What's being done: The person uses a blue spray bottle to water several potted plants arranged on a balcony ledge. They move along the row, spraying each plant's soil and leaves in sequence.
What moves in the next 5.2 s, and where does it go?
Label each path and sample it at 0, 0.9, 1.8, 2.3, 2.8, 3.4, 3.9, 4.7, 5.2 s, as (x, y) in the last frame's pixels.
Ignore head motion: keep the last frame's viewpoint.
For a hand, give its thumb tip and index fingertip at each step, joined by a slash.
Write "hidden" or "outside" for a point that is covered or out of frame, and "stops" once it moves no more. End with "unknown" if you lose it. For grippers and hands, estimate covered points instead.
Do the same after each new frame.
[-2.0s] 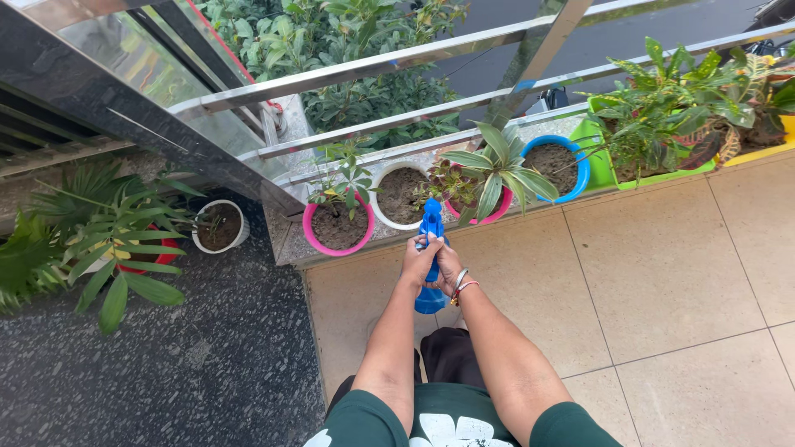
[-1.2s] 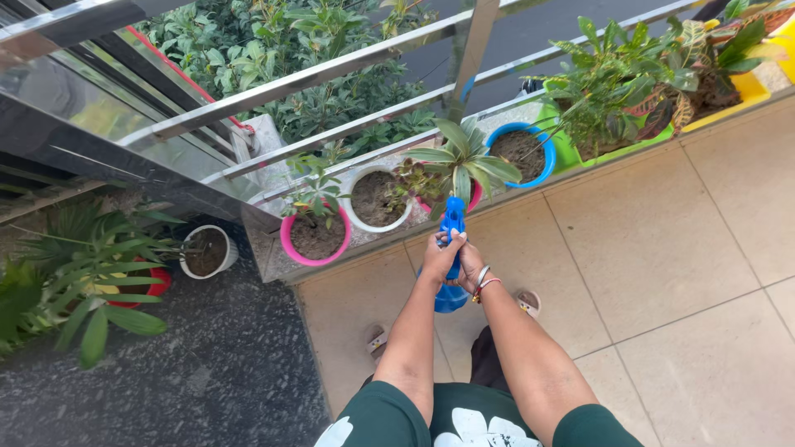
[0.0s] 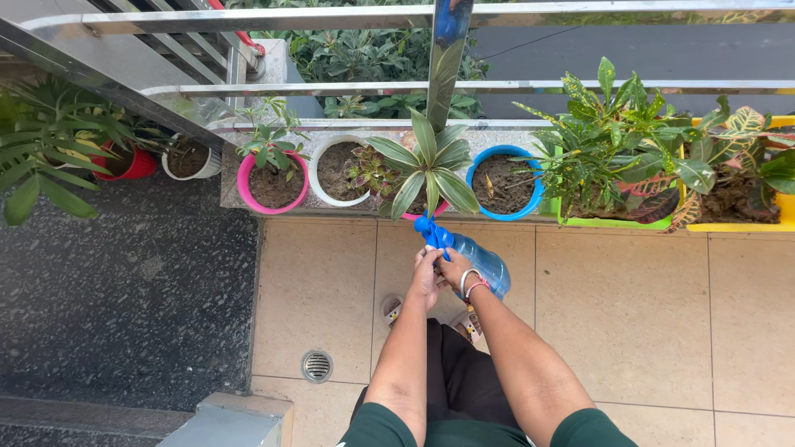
blue spray bottle: (462, 257) (486, 255) (509, 240) (515, 242) (505, 226) (533, 228) (527, 254) (569, 259) (576, 254)
left hand: (439, 251)/(432, 245) (490, 242)/(480, 229) (519, 234)/(512, 201) (575, 187)/(573, 159) (557, 203)/(559, 183) (544, 235)/(536, 202) (560, 251)/(527, 234) (603, 288)/(576, 240) (603, 276)/(580, 228)
right hand: (431, 250)/(433, 257) (486, 235)/(474, 243) (501, 241)/(495, 244) (513, 232)/(505, 244) (523, 225)/(508, 218) (540, 233)/(516, 227) (561, 255)/(533, 254) (603, 268)/(578, 263) (601, 255)/(582, 250)

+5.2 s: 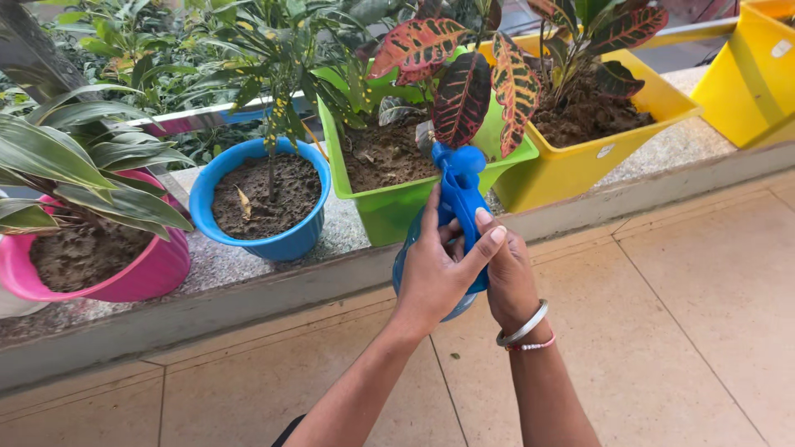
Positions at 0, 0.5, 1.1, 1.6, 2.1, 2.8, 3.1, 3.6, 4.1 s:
blue spray bottle: (447, 230) (455, 232) (535, 209) (568, 207) (561, 210) (536, 205) (520, 210) (475, 231) (402, 239)
left hand: (503, 236)/(438, 185) (509, 222)/(444, 171) (628, 218)/(548, 157) (666, 210)/(592, 152) (659, 211)/(580, 155) (621, 217)/(552, 155) (594, 217)/(527, 158) (530, 234)/(465, 167) (402, 173)/(419, 156)
right hand: (488, 213)/(460, 227) (496, 202)/(470, 210) (631, 189)/(571, 175) (662, 190)/(614, 177) (635, 190)/(601, 184) (616, 198)/(577, 184) (578, 193)/(548, 189) (516, 198)/(491, 193) (426, 200)/(390, 202)

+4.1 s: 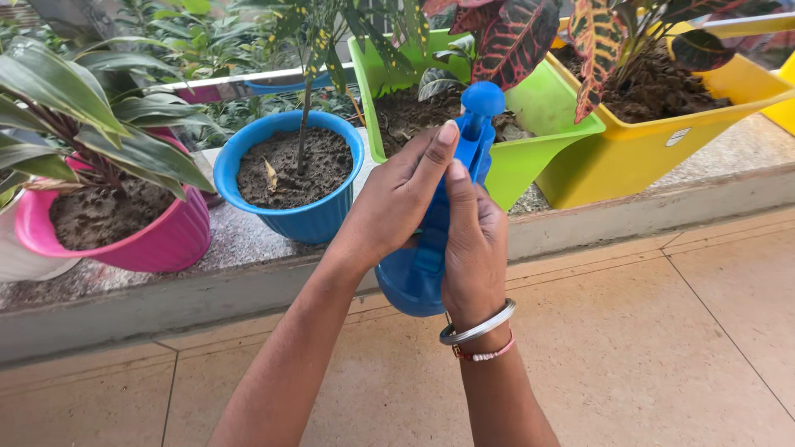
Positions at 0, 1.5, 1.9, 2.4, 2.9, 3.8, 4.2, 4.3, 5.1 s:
blue spray bottle: (440, 211) (344, 238) (326, 239) (325, 246) (323, 247) (302, 257) (308, 262) (302, 264) (330, 231)
left hand: (448, 133)/(457, 131) (328, 185)/(325, 162) (308, 191)/(307, 169) (322, 184)/(312, 169) (307, 181)/(315, 167) (276, 181)/(276, 144) (297, 182)/(285, 145) (301, 178)/(289, 146) (343, 184)/(306, 162)
right hand: (467, 169)/(428, 175) (361, 200)/(332, 224) (346, 201)/(318, 211) (343, 204)/(320, 207) (326, 210)/(307, 215) (316, 225)/(301, 251) (323, 224)/(309, 245) (326, 217)/(310, 242) (376, 175)/(335, 207)

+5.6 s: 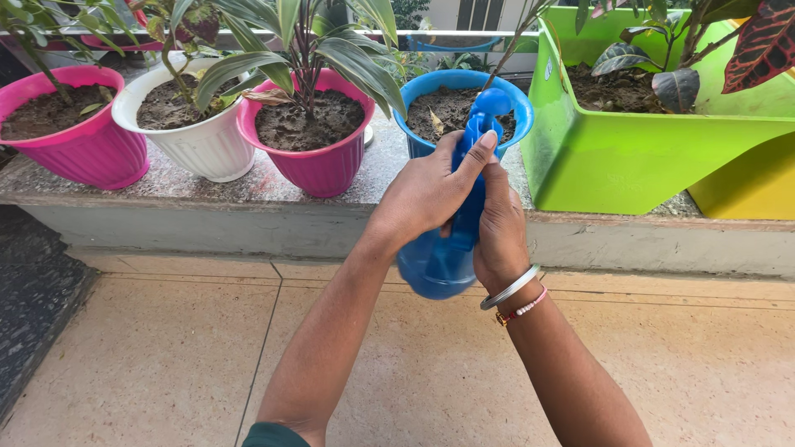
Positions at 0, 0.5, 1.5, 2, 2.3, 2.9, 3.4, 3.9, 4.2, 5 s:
blue spray bottle: (456, 205) (457, 207) (315, 212) (260, 207) (264, 200) (281, 193) (269, 205) (191, 194) (146, 171) (125, 158)
left hand: (493, 138)/(461, 141) (502, 170)/(453, 160) (335, 198)/(309, 212) (268, 212)/(258, 205) (287, 205)/(265, 206) (312, 206)/(282, 202) (298, 212)/(280, 201) (204, 204)/(216, 190) (141, 178)/(168, 172) (124, 165)/(149, 159)
right hand: (499, 153)/(460, 162) (505, 200)/(474, 179) (315, 218)/(304, 248) (255, 201)/(240, 236) (276, 189)/(251, 222) (299, 179)/(270, 213) (279, 180)/(256, 210) (205, 188)/(185, 208) (144, 168)/(132, 191) (132, 150)/(116, 172)

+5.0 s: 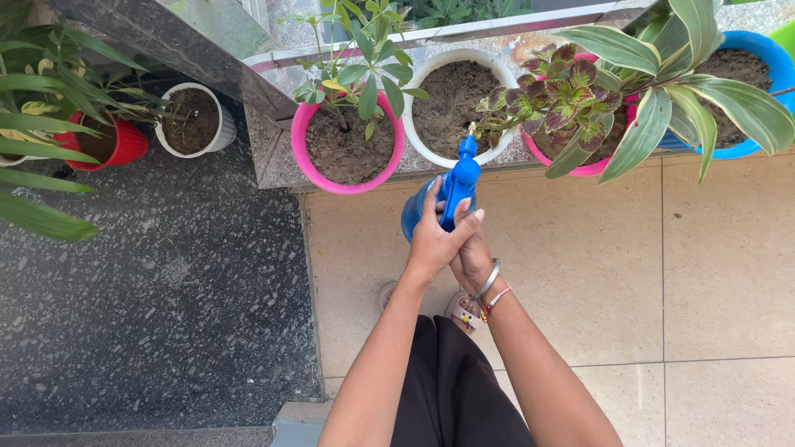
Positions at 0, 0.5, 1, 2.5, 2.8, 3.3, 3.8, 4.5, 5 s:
blue spray bottle: (445, 199) (447, 203) (459, 196) (335, 218) (344, 217) (364, 224) (370, 214) (369, 213) (357, 252)
left hand: (475, 220)/(435, 181) (480, 212)/(438, 178) (483, 216)/(441, 183) (364, 226)/(332, 200) (368, 226)/(340, 201) (359, 211)/(354, 181) (376, 213)/(362, 180) (378, 225)/(363, 197) (377, 243)/(355, 224)
right hand: (467, 204)/(440, 209) (466, 200)/(443, 207) (474, 202)/(451, 211) (341, 220)/(332, 228) (350, 221)/(340, 229) (365, 236)/(358, 233) (383, 228)/(371, 224) (390, 227)/(377, 224) (371, 237)/(357, 248)

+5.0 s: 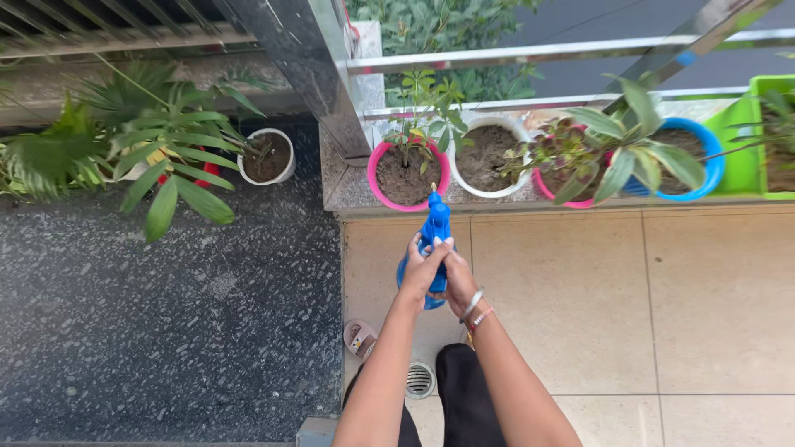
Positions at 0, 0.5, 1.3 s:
blue spray bottle: (427, 252) (412, 246) (413, 250)
left hand: (449, 242)/(421, 235) (437, 231)/(414, 212) (427, 231)/(410, 213)
right hand: (441, 241)/(426, 250) (430, 227)/(412, 242) (422, 228)/(402, 237)

